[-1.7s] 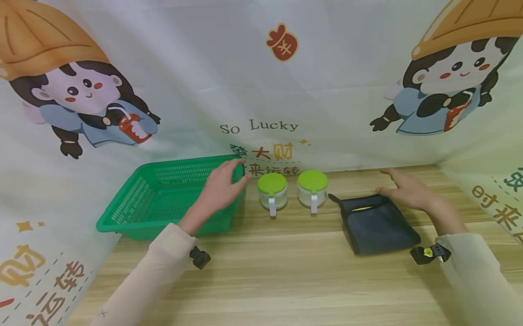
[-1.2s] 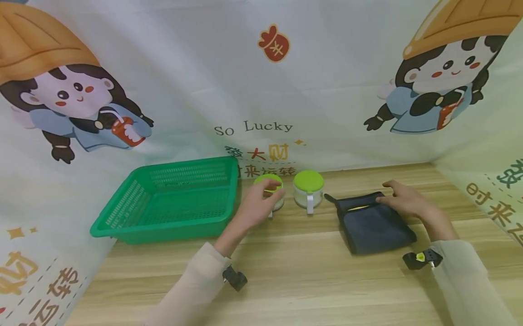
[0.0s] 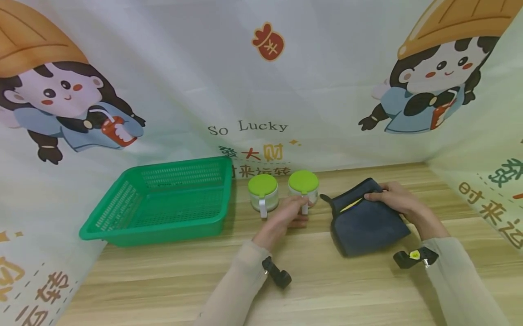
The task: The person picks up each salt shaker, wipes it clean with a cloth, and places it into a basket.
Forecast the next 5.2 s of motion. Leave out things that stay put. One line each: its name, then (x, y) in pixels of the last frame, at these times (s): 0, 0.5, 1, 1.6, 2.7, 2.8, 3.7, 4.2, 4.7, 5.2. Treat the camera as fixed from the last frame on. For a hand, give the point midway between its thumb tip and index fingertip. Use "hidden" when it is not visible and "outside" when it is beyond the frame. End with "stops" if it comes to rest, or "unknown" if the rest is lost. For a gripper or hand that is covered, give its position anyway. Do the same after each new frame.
salt shaker with green lid: (303, 188) (303, 189) (309, 191) (309, 180) (296, 166) (296, 166) (283, 165) (281, 163) stops
dark blue-gray cloth: (367, 221) (363, 213) (364, 196) (363, 180) (330, 176) (324, 181) (304, 178) (301, 189) (299, 196) (299, 202)
left hand: (300, 198) (301, 199) (302, 199) (300, 191) (288, 181) (288, 180) (281, 179) (278, 177) stops
right hand: (351, 193) (354, 182) (353, 169) (355, 152) (328, 150) (316, 156) (291, 180) (290, 184) (288, 185) (287, 188)

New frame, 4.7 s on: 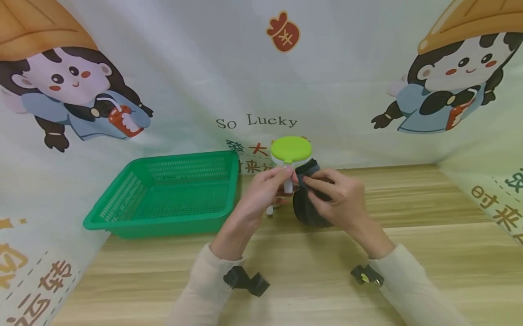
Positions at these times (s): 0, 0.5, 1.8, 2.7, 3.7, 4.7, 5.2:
dark blue-gray cloth: (309, 194) (309, 200) (315, 197) (320, 199) (317, 195) (314, 195) (312, 200)

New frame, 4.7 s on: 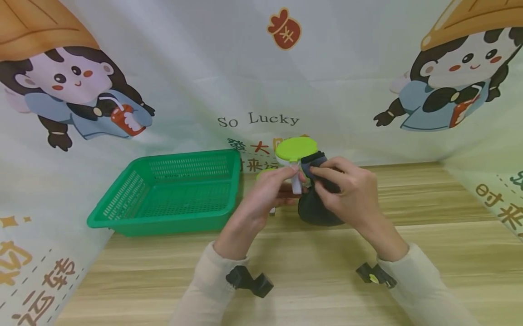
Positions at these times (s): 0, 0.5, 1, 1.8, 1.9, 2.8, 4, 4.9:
dark blue-gray cloth: (315, 193) (313, 199) (324, 211) (325, 216) (320, 208) (323, 207) (323, 211) (323, 204)
right hand: (303, 175) (302, 176) (303, 187) (303, 185) (304, 180) (306, 177) (306, 182) (308, 177)

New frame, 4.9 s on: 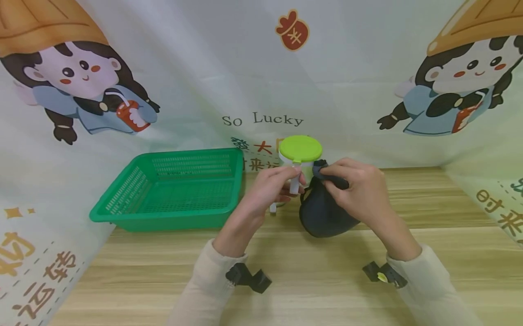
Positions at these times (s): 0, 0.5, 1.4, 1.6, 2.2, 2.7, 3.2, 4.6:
dark blue-gray cloth: (325, 205) (324, 203) (335, 211) (337, 215) (335, 221) (333, 214) (329, 203) (331, 206)

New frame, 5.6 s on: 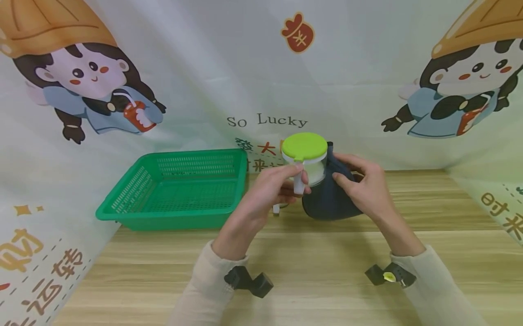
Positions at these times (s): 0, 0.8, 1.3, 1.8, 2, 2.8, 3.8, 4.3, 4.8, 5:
salt shaker with green lid: (305, 158) (310, 160) (312, 162) (316, 163) (318, 164) (347, 193) (341, 193) (350, 204) (348, 202) (335, 184)
dark blue-gray cloth: (333, 189) (341, 206) (343, 210) (348, 211) (344, 203) (321, 209) (354, 214) (336, 229) (335, 228) (358, 209)
left hand: (295, 174) (297, 174) (297, 175) (299, 177) (299, 179) (300, 192) (292, 190) (296, 196) (294, 195) (286, 184)
right hand: (321, 165) (326, 170) (326, 173) (329, 172) (332, 166) (328, 169) (338, 172) (335, 180) (335, 178) (340, 166)

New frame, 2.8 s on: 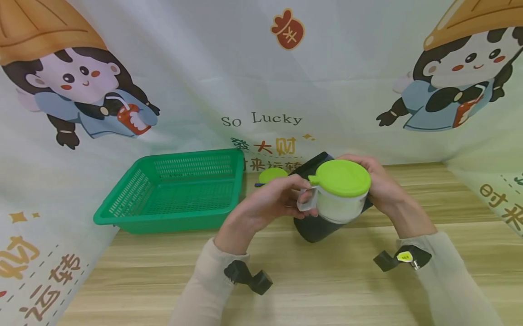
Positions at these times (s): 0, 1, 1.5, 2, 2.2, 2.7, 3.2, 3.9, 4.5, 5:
salt shaker with green lid: (342, 190) (336, 190) (345, 200) (343, 199) (329, 181) (306, 164) (312, 165) (317, 169) (291, 158) (217, 159)
dark blue-gray cloth: (317, 206) (350, 210) (332, 226) (331, 225) (353, 206) (336, 189) (338, 192) (345, 189) (345, 196) (351, 185)
left hand: (295, 190) (287, 188) (291, 194) (289, 193) (281, 183) (287, 176) (293, 176) (302, 181) (278, 171) (209, 169)
right hand: (323, 166) (333, 168) (330, 177) (330, 175) (334, 163) (326, 157) (327, 158) (330, 156) (330, 158) (339, 156)

